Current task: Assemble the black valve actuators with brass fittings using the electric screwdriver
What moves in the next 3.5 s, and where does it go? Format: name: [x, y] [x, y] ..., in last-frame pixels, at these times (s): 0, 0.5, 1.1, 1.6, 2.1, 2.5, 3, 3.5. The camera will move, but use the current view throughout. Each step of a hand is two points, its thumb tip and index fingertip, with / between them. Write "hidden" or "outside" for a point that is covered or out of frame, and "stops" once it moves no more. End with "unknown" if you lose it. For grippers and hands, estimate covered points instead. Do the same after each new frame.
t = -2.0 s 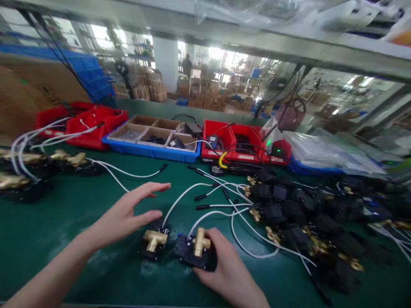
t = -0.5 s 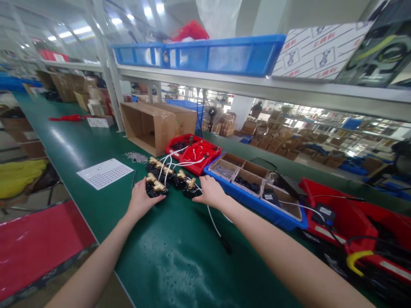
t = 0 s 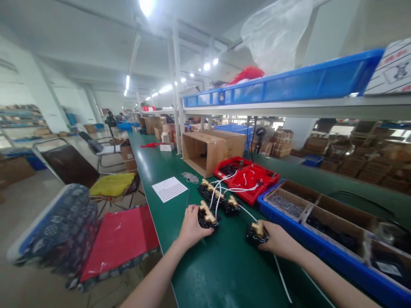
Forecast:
black valve actuator with brass fitting: [209, 221] [247, 295] outside outside outside outside outside outside
black valve actuator with brass fitting: [204, 210] [245, 267] outside outside outside outside outside outside
black valve actuator with brass fitting: [232, 205] [232, 205] [232, 205] [232, 205] [271, 244] outside outside outside
black valve actuator with brass fitting: [258, 233] [316, 302] outside outside stops
left hand: [208, 216]/[203, 208] [247, 305]/[243, 264] outside outside outside/[257, 295] outside outside outside/[257, 288]
right hand: [252, 237]/[255, 234] outside/[305, 291] outside [287, 245]/[283, 230] [272, 251]/[267, 240] outside/[284, 271] outside/[294, 295] outside/[314, 290]

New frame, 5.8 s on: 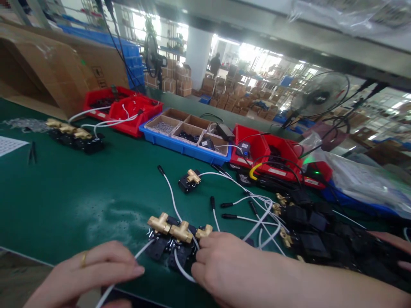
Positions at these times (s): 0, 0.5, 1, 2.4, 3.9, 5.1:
black valve actuator with brass fitting: [159, 229] [159, 229] [159, 229] [159, 229] [162, 236] [166, 248]
black valve actuator with brass fitting: [182, 237] [177, 237] hidden [168, 228] [192, 228] [193, 242]
black valve actuator with brass fitting: [204, 235] [215, 241] [226, 247] stops
right hand: [211, 298]/[209, 291] [184, 274]/[171, 271] [49, 236]/[51, 210] [178, 237]/[177, 226] [209, 239]/[194, 224] [204, 258]/[203, 241]

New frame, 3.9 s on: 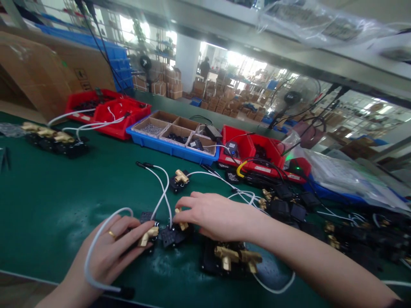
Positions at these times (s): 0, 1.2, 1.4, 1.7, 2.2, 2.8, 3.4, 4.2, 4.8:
black valve actuator with brass fitting: [148, 236] [152, 248] [151, 245] [165, 243] [163, 239] stops
black valve actuator with brass fitting: [179, 227] [180, 240] [183, 241] [188, 242] stops
black valve actuator with brass fitting: [180, 180] [180, 180] [180, 180] [180, 180] [180, 179] [179, 180] [177, 180] [134, 214] [140, 229]
left hand: [140, 239]/[153, 224] [164, 254]/[171, 230] [160, 246]/[166, 237] [172, 245]/[174, 229] [150, 172]/[131, 194] [207, 176]/[201, 180] [184, 179]/[183, 177] [134, 213]/[141, 203] [79, 173]/[76, 166]
right hand: [193, 234]/[179, 222] [188, 253]/[188, 237] [183, 259]/[190, 240] [186, 226]/[192, 216] [179, 187]/[188, 182] [229, 219]/[233, 227] [192, 210]/[186, 206] [194, 194]/[195, 189] [201, 183]/[193, 174]

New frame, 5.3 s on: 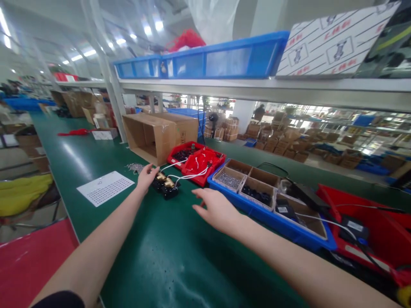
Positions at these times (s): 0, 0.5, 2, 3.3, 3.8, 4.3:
black valve actuator with brass fitting: [170, 187] [164, 197] hidden outside stops
black valve actuator with brass fitting: [162, 181] [158, 189] hidden hidden hidden hidden
black valve actuator with brass fitting: [155, 175] [150, 182] hidden hidden hidden hidden
left hand: [157, 165]/[154, 163] [154, 175]/[151, 173] unknown
right hand: [192, 207]/[190, 193] [155, 192]/[159, 190] unknown

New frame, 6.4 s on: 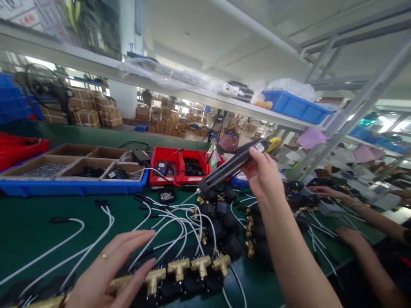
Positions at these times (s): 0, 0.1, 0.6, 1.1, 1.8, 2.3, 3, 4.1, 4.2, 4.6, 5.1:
black valve actuator with brass fitting: [222, 265] [222, 265] [222, 265] [222, 265] [222, 265] [232, 270] [234, 270] [237, 270] stops
black electric screwdriver: [234, 164] [230, 183] [257, 238] [353, 197] [316, 250] [311, 246] [315, 249] [318, 250] [315, 248] [309, 244] [341, 268]
right hand: [248, 149]/[246, 150] [249, 157]/[244, 158] [296, 220]/[253, 219] [396, 224]/[307, 196] [355, 258]/[283, 238] [356, 255]/[277, 242] [381, 266]/[280, 245] [381, 266]/[281, 246] [378, 266]/[281, 248] [344, 253]/[278, 247] [408, 276]/[296, 265]

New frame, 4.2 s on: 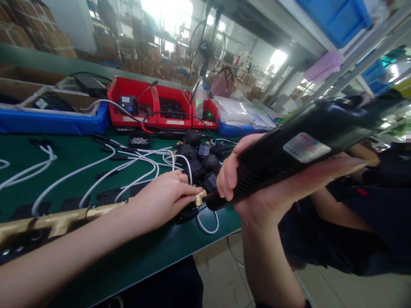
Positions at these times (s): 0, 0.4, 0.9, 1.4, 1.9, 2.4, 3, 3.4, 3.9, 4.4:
black valve actuator with brass fitting: [198, 200] [199, 201] [198, 201] [191, 209] hidden hidden [180, 206] [182, 205] [197, 204] [197, 204]
black valve actuator with brass fitting: hidden hidden hidden hidden hidden hidden hidden hidden [167, 205] [179, 203]
black electric screwdriver: [287, 154] [279, 152] hidden hidden hidden hidden hidden hidden [305, 163] [261, 148]

